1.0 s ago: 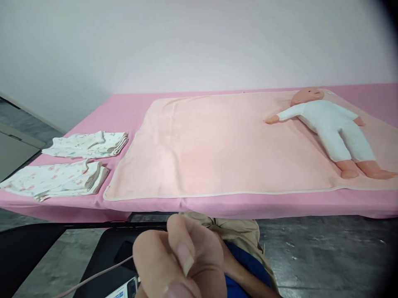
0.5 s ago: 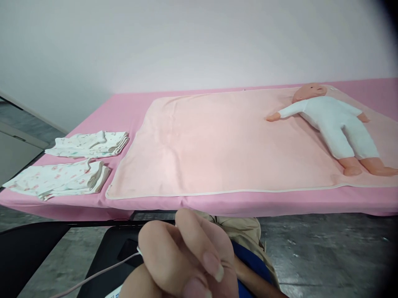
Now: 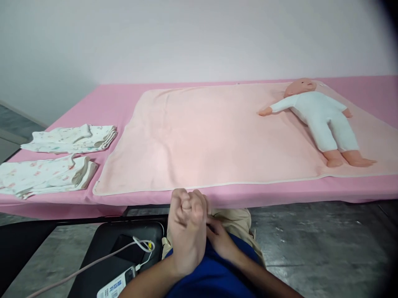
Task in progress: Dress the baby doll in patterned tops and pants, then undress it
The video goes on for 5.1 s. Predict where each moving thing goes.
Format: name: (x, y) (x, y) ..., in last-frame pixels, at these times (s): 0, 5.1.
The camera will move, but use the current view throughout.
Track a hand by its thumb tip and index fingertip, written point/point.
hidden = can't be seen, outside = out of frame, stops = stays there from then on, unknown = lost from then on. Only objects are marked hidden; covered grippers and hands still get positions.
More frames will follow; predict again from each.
left hand: (197, 207)/(186, 205) (204, 185)/(204, 173)
right hand: (196, 222)/(192, 230) (228, 213)/(225, 222)

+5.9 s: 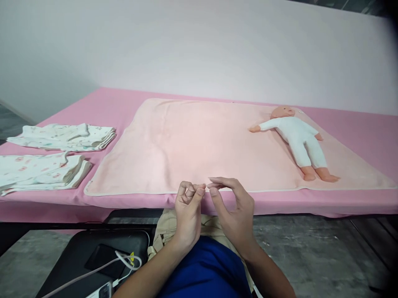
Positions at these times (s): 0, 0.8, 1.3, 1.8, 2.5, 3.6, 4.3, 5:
white baby top with pink pattern: (39, 170) (39, 170) (23, 172) (94, 181) (231, 198) (224, 172) (218, 139) (209, 149)
left hand: (202, 186)/(191, 194) (173, 183)/(164, 185) (18, 164)/outside unknown
right hand: (213, 189)/(212, 181) (206, 189)/(204, 194) (194, 219)/(190, 216) (198, 213)/(193, 214) (238, 170)/(222, 162) (227, 128)/(230, 135) (239, 102)/(243, 107) (244, 128)/(248, 131)

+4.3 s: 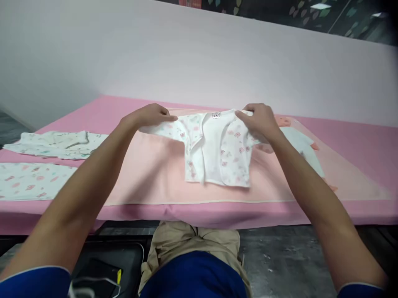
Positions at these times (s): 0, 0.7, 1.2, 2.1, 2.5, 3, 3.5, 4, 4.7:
white baby top with pink pattern: (217, 148) (204, 150) (200, 146) (193, 135) (196, 137) (194, 137) (190, 136) (191, 136) (197, 140)
left hand: (176, 121)/(164, 125) (164, 129)/(162, 130) (158, 123)/(157, 126) (190, 134)/(185, 135) (191, 127)/(188, 131) (198, 133)/(191, 135) (180, 128)/(176, 129) (180, 128)/(181, 125) (205, 135)/(200, 135)
right hand: (238, 113)/(241, 118) (243, 137)/(246, 140) (245, 137)/(249, 138) (187, 153)/(194, 152) (195, 150)/(199, 155) (192, 154)/(199, 156) (163, 145)/(161, 146) (166, 164)/(157, 156) (202, 151)/(205, 154)

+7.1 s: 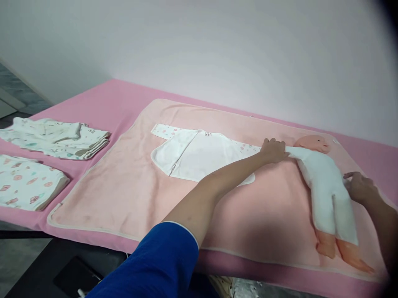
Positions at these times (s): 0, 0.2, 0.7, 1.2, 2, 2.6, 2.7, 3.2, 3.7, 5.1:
baby doll with white cloth body: (323, 177) (318, 173) (212, 145) (202, 150) (219, 153) (210, 157) (210, 157) (205, 152) (207, 153) (206, 156)
white baby top with pink pattern: (205, 156) (205, 156) (205, 156) (205, 156) (200, 160) (191, 158) (191, 158) (202, 159) (204, 160) (207, 157)
left hand: (291, 154)/(283, 152) (277, 150)/(269, 148) (181, 131)/(176, 131) (174, 147)/(173, 145) (191, 141)/(188, 141) (187, 126)/(183, 129) (188, 127)/(183, 129) (191, 126)/(188, 130) (239, 150)/(236, 146) (193, 138)/(190, 135)

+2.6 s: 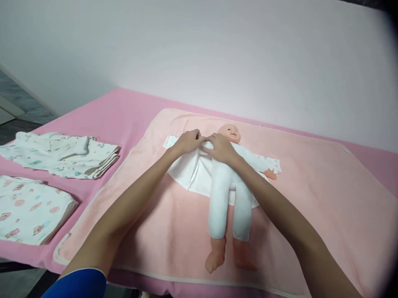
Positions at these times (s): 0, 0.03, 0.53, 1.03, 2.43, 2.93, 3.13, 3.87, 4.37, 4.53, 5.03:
baby doll with white cloth body: (229, 171) (229, 171) (221, 164) (222, 165) (224, 169) stops
white baby top with pink pattern: (208, 172) (207, 172) (219, 173) (219, 173) (225, 171) (225, 167) stops
left hand: (203, 138)/(198, 141) (203, 139)/(198, 141) (206, 137)/(203, 142) (258, 162)/(253, 157) (212, 152)/(208, 148) (221, 168)/(221, 167) (214, 190)/(211, 181) (187, 191)/(187, 185) (189, 150)/(189, 142) (178, 149)/(183, 138) (170, 139)/(172, 138)
right hand: (205, 146)/(206, 143) (208, 144)/(208, 141) (241, 154)/(236, 145) (238, 170)/(236, 173) (257, 174)/(262, 174) (241, 174)/(245, 174) (239, 196)/(243, 191) (260, 207)/(259, 205) (261, 167)/(259, 157) (276, 173)/(269, 158) (275, 169)/(268, 154)

